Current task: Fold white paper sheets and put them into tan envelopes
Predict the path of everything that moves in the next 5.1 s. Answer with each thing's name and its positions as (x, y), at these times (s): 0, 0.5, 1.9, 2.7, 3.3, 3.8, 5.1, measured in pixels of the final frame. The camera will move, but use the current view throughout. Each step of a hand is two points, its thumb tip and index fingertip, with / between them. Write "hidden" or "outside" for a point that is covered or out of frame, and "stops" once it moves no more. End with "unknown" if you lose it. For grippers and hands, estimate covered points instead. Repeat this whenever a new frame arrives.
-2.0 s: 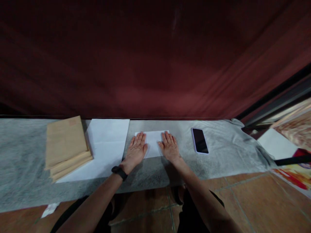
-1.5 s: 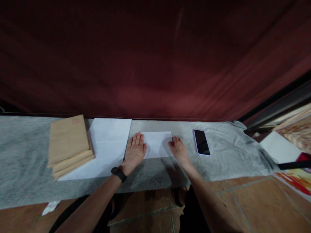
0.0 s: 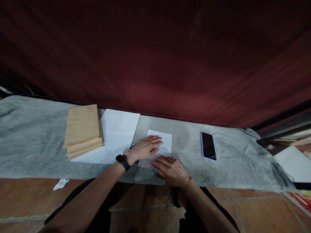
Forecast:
folded white paper sheet: (156, 148) (157, 150) (160, 141) (159, 143) (160, 148) stops
left hand: (157, 150)/(163, 144) (143, 150)/(157, 148) (149, 143)/(145, 146) (145, 151)/(153, 151) (156, 154)/(159, 145) (162, 172)/(169, 162) (151, 143)/(148, 133)
right hand: (159, 171)/(152, 165) (175, 166)/(162, 158) (170, 148)/(169, 147) (174, 155)/(164, 152) (158, 146)/(155, 139) (162, 136)/(163, 128) (151, 177)/(156, 156)

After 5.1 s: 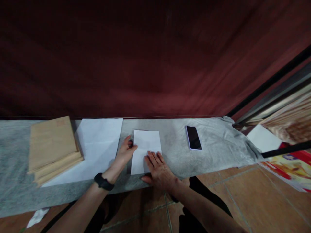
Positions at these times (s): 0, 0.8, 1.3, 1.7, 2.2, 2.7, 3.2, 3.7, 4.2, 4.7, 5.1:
folded white paper sheet: (146, 151) (150, 141) (149, 146) stops
left hand: (137, 146)/(133, 137) (135, 141)/(130, 133) (132, 148)/(130, 135) (147, 146)/(148, 137) (144, 147)/(140, 136) (139, 151)/(136, 141) (137, 152)/(136, 142) (149, 145)/(146, 136) (145, 152)/(141, 141) (146, 151)/(141, 141) (148, 147)/(143, 137)
right hand: (142, 181)/(145, 159) (162, 142)/(163, 140) (152, 148)/(152, 138) (148, 152)/(147, 142) (158, 146)/(160, 136) (165, 144)/(169, 136) (149, 154)/(151, 143) (155, 152)/(156, 142) (168, 147)/(168, 144) (166, 147)/(165, 148) (165, 147)/(165, 148)

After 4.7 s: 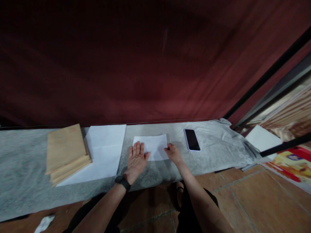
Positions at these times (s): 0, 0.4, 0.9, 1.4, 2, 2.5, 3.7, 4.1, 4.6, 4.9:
folded white paper sheet: (150, 148) (150, 148) (150, 148) (150, 147) (165, 128) (147, 151) (146, 153) (147, 150) (148, 148) (148, 148)
left hand: (148, 153)/(143, 144) (149, 149)/(145, 141) (153, 154)/(151, 144) (159, 161)/(155, 146) (148, 147)/(144, 135) (147, 144)/(149, 140) (136, 172)/(139, 169) (138, 160)/(140, 159) (138, 149)/(137, 154) (138, 148)/(136, 151)
right hand: (166, 150)/(166, 151) (166, 149)/(166, 151) (167, 148)/(166, 151) (165, 146)/(165, 149) (171, 138)/(167, 136) (151, 169)/(147, 168) (160, 167)/(153, 165) (160, 159)/(160, 163) (159, 150)/(159, 154) (159, 149)/(160, 150)

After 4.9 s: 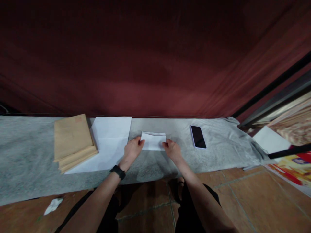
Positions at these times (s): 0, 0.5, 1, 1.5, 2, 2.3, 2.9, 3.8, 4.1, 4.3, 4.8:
left hand: (143, 141)/(141, 144) (143, 138)/(141, 140) (144, 138)/(141, 138) (143, 138)/(141, 136) (156, 144)/(153, 135) (155, 144)/(151, 135) (151, 143)/(150, 135) (151, 143)/(148, 135) (146, 140)/(143, 133) (146, 141)/(143, 130) (150, 134)/(147, 130)
right hand: (164, 144)/(165, 145) (164, 141)/(168, 139) (153, 143)/(154, 136) (151, 145)/(154, 136) (155, 145)/(155, 136) (164, 142)/(165, 134) (155, 152)/(158, 142) (158, 151)/(163, 140) (157, 151)/(162, 140) (157, 150)/(160, 139) (161, 139)/(159, 142)

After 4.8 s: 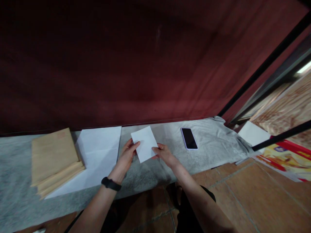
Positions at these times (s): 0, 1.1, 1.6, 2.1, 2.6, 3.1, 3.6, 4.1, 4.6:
folded white paper sheet: (145, 144) (149, 152) stops
left hand: (140, 142)/(137, 138) (146, 149)/(143, 142) (148, 152)/(144, 143) (150, 154)/(142, 143) (148, 154)/(141, 143) (149, 155)/(146, 145) (157, 157)/(161, 150) (154, 151)/(156, 143) (143, 149)/(145, 143)
right hand: (152, 146)/(150, 148) (145, 158)/(146, 148) (150, 157)/(151, 147) (158, 156)/(159, 146) (154, 161)/(155, 149) (154, 173)/(152, 159) (153, 180)/(152, 163) (159, 160)/(152, 160) (160, 150)/(158, 141)

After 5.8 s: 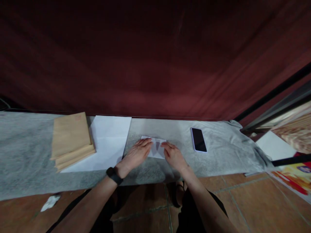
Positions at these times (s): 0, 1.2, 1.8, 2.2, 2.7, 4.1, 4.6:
left hand: (149, 150)/(154, 145) (150, 148)/(150, 137) (154, 153)/(157, 143) (146, 148)/(146, 138) (146, 147)/(145, 137) (151, 148)/(151, 147) (150, 153)/(146, 149)
right hand: (165, 151)/(159, 147) (161, 155)/(164, 144) (155, 154)/(157, 143) (160, 155)/(163, 144) (162, 146)/(163, 138) (160, 143)/(160, 142) (162, 142)/(161, 136)

